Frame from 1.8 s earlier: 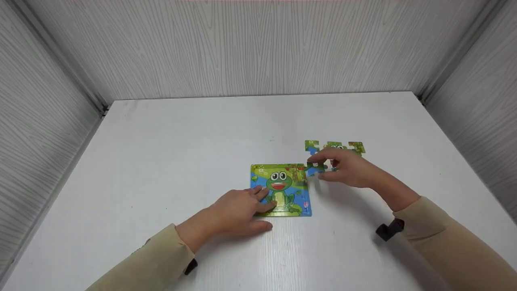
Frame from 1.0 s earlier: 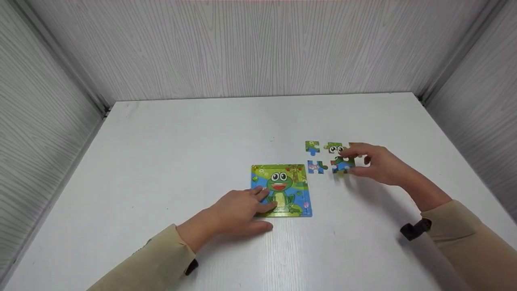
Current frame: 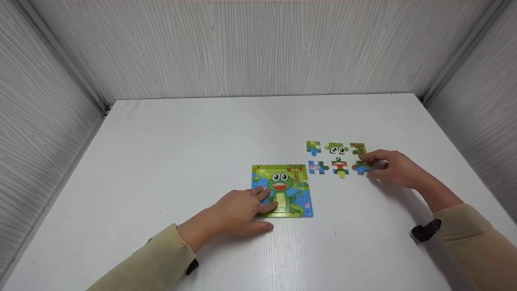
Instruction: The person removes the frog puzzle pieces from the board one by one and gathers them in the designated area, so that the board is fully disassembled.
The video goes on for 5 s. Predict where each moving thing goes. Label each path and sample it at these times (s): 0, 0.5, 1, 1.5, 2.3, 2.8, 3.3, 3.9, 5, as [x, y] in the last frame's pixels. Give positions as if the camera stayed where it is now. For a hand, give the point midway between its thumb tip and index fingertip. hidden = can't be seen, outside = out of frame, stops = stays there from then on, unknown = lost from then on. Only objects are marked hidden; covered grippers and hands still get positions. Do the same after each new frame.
left hand: [272, 211] [272, 211] [272, 211] [271, 208] [256, 194] stops
right hand: [361, 163] [361, 163] [362, 162] [345, 160] [273, 188] [265, 193] stops

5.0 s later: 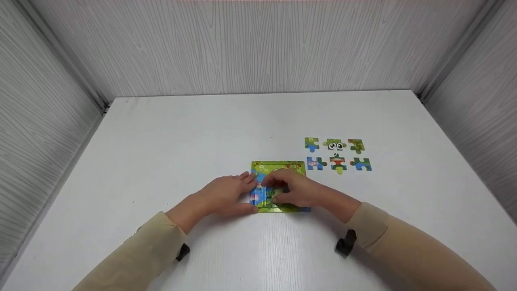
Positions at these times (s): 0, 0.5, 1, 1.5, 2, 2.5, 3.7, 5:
corner puzzle piece with pond and lotus: [263, 198] [263, 197] [265, 193] [291, 183] [316, 183] [319, 186] [318, 185] hidden
right hand: [264, 191] [260, 196] [264, 188] [290, 177] [315, 178] [318, 182] [319, 183] [281, 188]

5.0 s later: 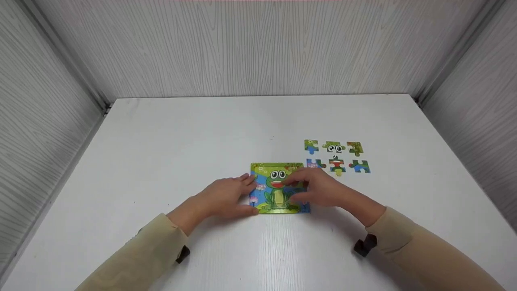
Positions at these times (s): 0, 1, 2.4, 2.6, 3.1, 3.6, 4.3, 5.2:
puzzle piece with frog belly and legs: [279, 200] [279, 200] [278, 200] [278, 200] [278, 200] [277, 199] [277, 199] [281, 188]
right hand: [281, 189] [280, 195] [281, 197] [280, 196] [279, 197] [279, 198] [276, 199] [282, 186]

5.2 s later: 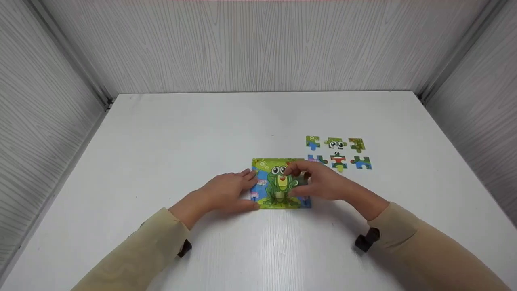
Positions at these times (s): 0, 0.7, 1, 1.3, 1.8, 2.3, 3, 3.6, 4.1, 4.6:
puzzle piece with frog belly and legs: [282, 184] [310, 175] [326, 176] [338, 177] [345, 181] stops
right hand: [283, 181] [310, 173] [326, 173] [337, 175] [345, 178] [344, 180] [343, 182] [343, 180] [332, 174] [309, 177]

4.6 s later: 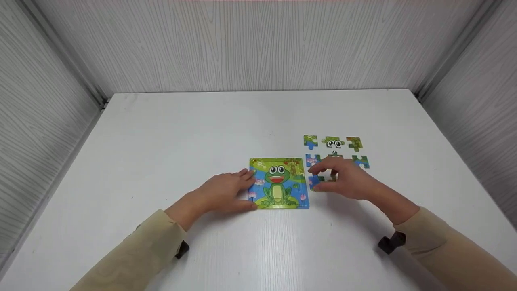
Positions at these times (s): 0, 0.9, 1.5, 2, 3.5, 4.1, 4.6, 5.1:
corner puzzle piece with pond and frog foot: [296, 196] [296, 196] [297, 195] [297, 195] [296, 194] [296, 193] [297, 193] [330, 180]
right hand: [308, 177] [291, 188] [291, 191] [289, 192] [289, 192] [291, 193] [293, 191] [326, 176]

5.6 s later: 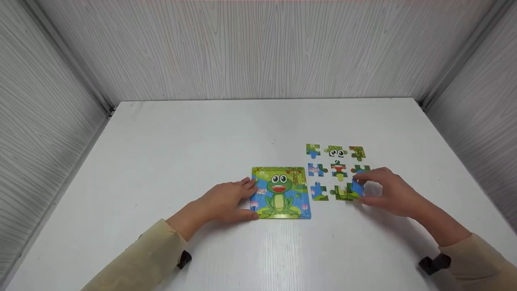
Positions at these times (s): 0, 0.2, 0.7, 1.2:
corner puzzle piece with pond and frog foot: [355, 188] [360, 189] [364, 190] [367, 191]
right hand: [352, 186] [357, 186] [362, 188] [365, 188]

